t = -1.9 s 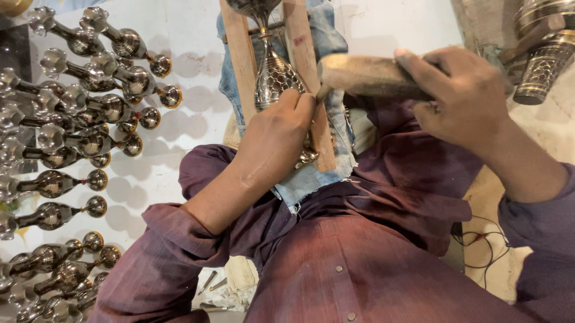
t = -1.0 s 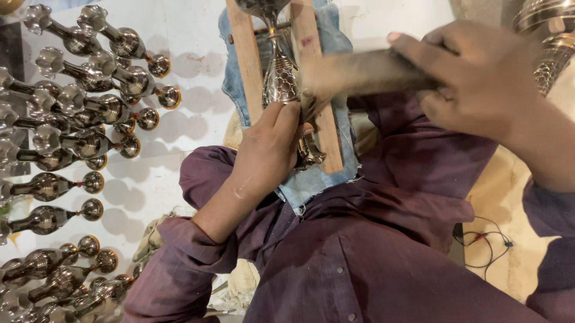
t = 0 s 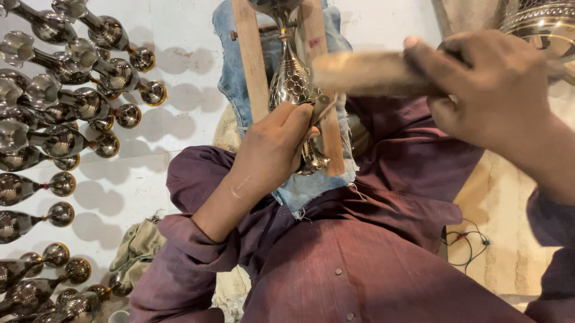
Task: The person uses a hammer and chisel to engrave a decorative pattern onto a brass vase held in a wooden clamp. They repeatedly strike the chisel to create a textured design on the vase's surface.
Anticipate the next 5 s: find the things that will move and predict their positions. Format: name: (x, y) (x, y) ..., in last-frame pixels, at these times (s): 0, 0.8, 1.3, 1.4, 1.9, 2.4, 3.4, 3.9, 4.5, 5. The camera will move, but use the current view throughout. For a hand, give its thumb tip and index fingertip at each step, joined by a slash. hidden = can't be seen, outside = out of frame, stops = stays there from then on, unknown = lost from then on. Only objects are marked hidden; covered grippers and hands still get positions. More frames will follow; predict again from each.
flat wooden mallet stick: (394, 74) (379, 67) (418, 34) (372, 79) (349, 33) (391, 60) (462, 70) (434, 99) (443, 70) (444, 69)
small metal chisel: (318, 109) (290, 119) (293, 124) (290, 124) (273, 117) (236, 103) (374, 70) (372, 102) (369, 67) (368, 74)
left hand: (316, 130)/(308, 118) (303, 136)/(290, 118) (298, 140)/(291, 118) (296, 139)/(288, 117) (286, 132)/(273, 128) (273, 113)/(257, 107) (347, 96)/(353, 74) (350, 113)/(353, 106) (345, 98)/(348, 78) (343, 100)/(346, 84)
right hand: (436, 92)/(425, 47) (425, 83)/(402, 21) (421, 96)/(402, 47) (419, 95)/(391, 43) (393, 72)/(346, 23) (404, 107)/(416, 59) (430, 97)/(458, 70) (446, 99)/(474, 83) (430, 93)/(459, 76) (443, 89)/(470, 58)

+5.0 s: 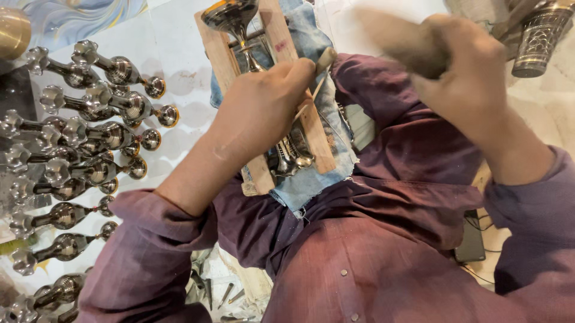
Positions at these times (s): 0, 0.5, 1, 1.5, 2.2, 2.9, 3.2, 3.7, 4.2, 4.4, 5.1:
flat wooden mallet stick: (409, 43) (437, 58) (412, 45) (413, 41) (431, 63) (382, 44) (434, 16) (368, 81) (377, 33) (363, 37) (346, 57)
small metal chisel: (321, 66) (314, 95) (306, 65) (308, 68) (300, 110) (293, 74) (284, 77) (273, 110) (271, 82) (272, 84) (256, 106)
left hand: (303, 96)/(300, 80) (294, 114)/(298, 96) (297, 94)/(289, 78) (296, 99)/(288, 83) (288, 123)/(286, 106) (283, 102)/(276, 85) (281, 101)/(269, 91) (279, 122)/(268, 109) (271, 106)/(264, 85) (270, 108)/(262, 87) (265, 120)/(249, 106)
right hand: (415, 64)/(432, 27) (416, 70)/(426, 50) (413, 71)/(437, 38) (412, 60)/(432, 19) (422, 77)/(426, 46) (398, 51)/(413, 26) (406, 57)/(415, 20) (411, 58)/(409, 33) (402, 39)/(407, 9) (410, 39)/(401, 8) (391, 53)/(384, 12)

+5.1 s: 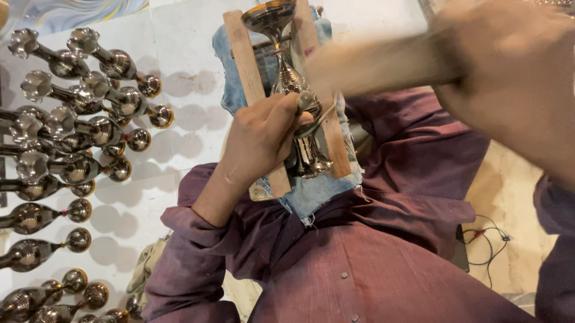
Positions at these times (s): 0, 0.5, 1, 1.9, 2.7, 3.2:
flat wooden mallet stick: (400, 65) (400, 110) (437, 15) (364, 64) (381, 136) (378, 135)
small metal chisel: (304, 104) (291, 120) (302, 85) (282, 121) (210, 3) outside
engraved brass vase: (291, 88) (291, 88) (291, 88) (291, 88) (291, 88) (288, 76)
left hand: (309, 118)/(298, 103) (293, 122)/(291, 110) (302, 105)/(295, 87) (288, 123)/(281, 114) (228, 29)/(221, 7) outside
right hand: (441, 65)/(448, 26) (432, 78)/(444, 39) (427, 54)/(443, 20) (414, 69)/(401, 20) (354, 177)/(349, 160) (359, 162)/(353, 143)

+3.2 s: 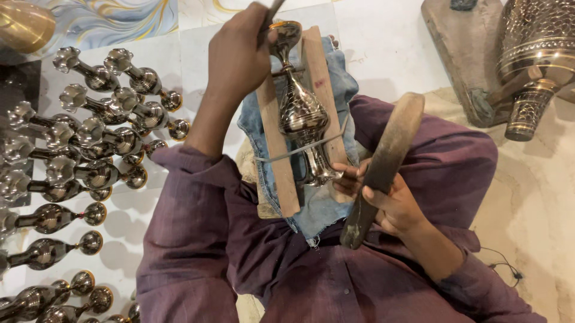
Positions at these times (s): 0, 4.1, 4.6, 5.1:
flat wooden mallet stick: (384, 169) (361, 220) (361, 220) hidden
small metal chisel: (270, 18) (243, 167) (243, 170) hidden
left hand: (274, 33)/(263, 26) (256, 165)/(252, 159) (252, 171)/(250, 168) (248, 142)/(244, 139)

